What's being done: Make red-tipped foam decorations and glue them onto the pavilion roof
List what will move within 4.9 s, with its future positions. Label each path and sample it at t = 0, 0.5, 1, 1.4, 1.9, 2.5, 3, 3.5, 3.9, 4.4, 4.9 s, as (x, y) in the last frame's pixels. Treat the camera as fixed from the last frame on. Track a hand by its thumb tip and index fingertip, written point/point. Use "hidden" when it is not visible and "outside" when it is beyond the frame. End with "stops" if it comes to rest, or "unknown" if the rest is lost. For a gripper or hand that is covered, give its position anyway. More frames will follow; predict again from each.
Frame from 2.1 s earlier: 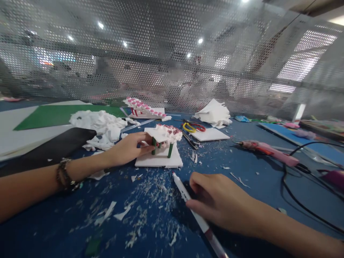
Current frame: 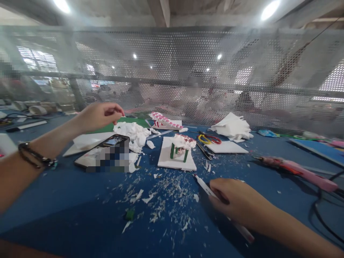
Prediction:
red marker pen: (221, 206) (220, 205) (226, 192) (223, 185) (223, 185) (218, 176) (211, 174) (220, 165) (218, 172) (216, 173) (221, 184)
left hand: (121, 116)/(122, 118) (164, 180)/(156, 186) (163, 171)/(155, 181) (160, 169)/(155, 177) (151, 171)/(159, 176) (152, 169)/(158, 179) (153, 168)/(161, 177) (153, 168)/(162, 176) (153, 169)/(162, 178) (154, 170)/(161, 178) (148, 162)/(155, 161)
right hand: (213, 197)/(222, 202) (214, 197)/(221, 203) (220, 186)/(229, 193) (219, 185)/(228, 191) (219, 184)/(228, 190) (222, 179)/(224, 183) (220, 179)/(219, 182) (224, 173)/(221, 177) (223, 179)/(222, 182) (223, 186)/(222, 187) (223, 191)/(221, 193)

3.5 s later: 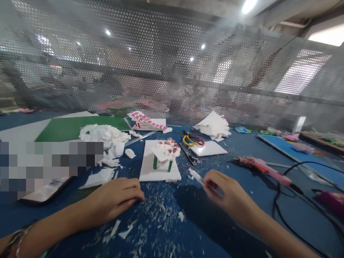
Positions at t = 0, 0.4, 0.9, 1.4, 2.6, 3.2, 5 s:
red marker pen: (205, 185) (203, 191) (201, 192) (209, 203) (206, 201) (218, 214) (218, 214)
small white scrap: (98, 178) (98, 178) (98, 178) hidden (113, 172) (118, 166) (118, 166)
left hand: (132, 194)/(143, 203) (132, 195)/(143, 203) (133, 195)/(142, 203) (126, 184)/(135, 180) (115, 155)/(119, 149) (135, 214)/(148, 191) (131, 210)/(147, 193)
right hand: (208, 187)/(206, 193) (207, 193)/(206, 197) (207, 200)/(206, 204) (207, 204)/(205, 208) (205, 203)/(206, 208) (203, 183)/(208, 190) (212, 86)/(213, 80)

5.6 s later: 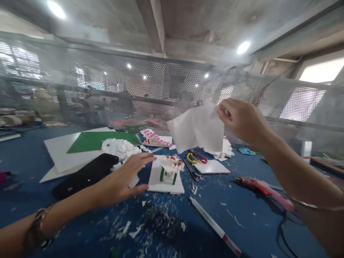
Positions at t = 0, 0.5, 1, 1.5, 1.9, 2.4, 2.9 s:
thin white sheet: (198, 129) (201, 209) (175, 216) (178, 225) (183, 223) (190, 231) (176, 225)
left hand: (149, 185)/(156, 161) (168, 176)/(164, 180) (178, 173)/(157, 189) (181, 193)/(155, 208) (165, 193)/(170, 206) (168, 234)/(166, 217) (172, 226)/(163, 215)
right hand: (218, 111)/(221, 118) (232, 164)/(235, 180) (189, 211)/(182, 174) (192, 187)/(195, 206) (192, 211)/(189, 212) (198, 210)/(191, 218) (194, 214)/(185, 216)

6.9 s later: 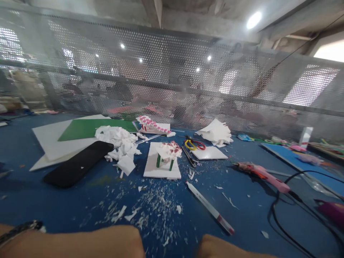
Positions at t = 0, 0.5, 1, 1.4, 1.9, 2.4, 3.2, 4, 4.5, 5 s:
thin white sheet: hidden (185, 158) (171, 126) (179, 110) (180, 116) (185, 123) (150, 167) (147, 169) (145, 168) (142, 150)
scissors with red and yellow handles: (193, 144) (193, 144) (196, 138) (212, 137) hidden hidden (185, 165) (188, 165) (206, 133) (191, 139)

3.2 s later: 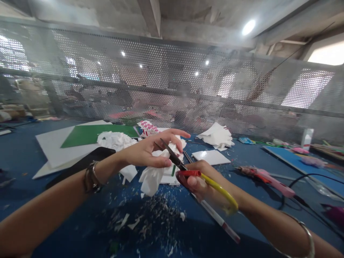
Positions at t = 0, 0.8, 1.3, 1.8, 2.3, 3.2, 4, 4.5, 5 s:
black smartphone: (81, 165) (81, 165) (81, 165) hidden hidden (77, 176) (82, 170) stops
thin white sheet: (154, 174) (152, 176) (149, 175) (145, 157) (157, 159) (195, 174) (175, 205) (174, 195) (172, 196)
scissors with red and yellow handles: (191, 173) (193, 173) (207, 141) (194, 144) hidden hidden (193, 152) stops
left hand: (174, 165)/(181, 156) (181, 163)/(170, 177) (170, 166)/(167, 170) (158, 149)/(162, 157) (162, 149)/(177, 147) (114, 157)/(118, 150) (180, 229)/(181, 204) (168, 195)/(172, 192) (164, 200)/(164, 197)
right hand: (185, 183)/(196, 190) (187, 181)/(203, 192) (196, 142)/(206, 158) (188, 142)/(188, 138) (162, 162)/(167, 160) (199, 180)/(208, 181) (175, 229)/(167, 192) (183, 202)/(172, 191) (185, 188)/(181, 188)

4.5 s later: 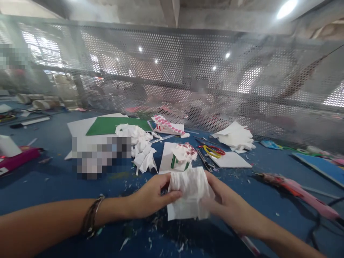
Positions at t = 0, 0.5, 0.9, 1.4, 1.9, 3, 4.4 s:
thin white sheet: (188, 193) (186, 194) (189, 190) (194, 174) (193, 179) (193, 185) (192, 175)
left hand: (182, 192)/(185, 190) (178, 197)/(178, 194) (177, 186)/(176, 184) (174, 173)/(176, 172) (167, 156)/(162, 172) (168, 164)/(154, 177) unknown
right hand: (198, 202)/(186, 189) (201, 187)/(195, 187) (198, 183)/(197, 189) (216, 156)/(216, 173) (206, 177)/(206, 190) (212, 170)/(224, 190) (217, 170)/(209, 152)

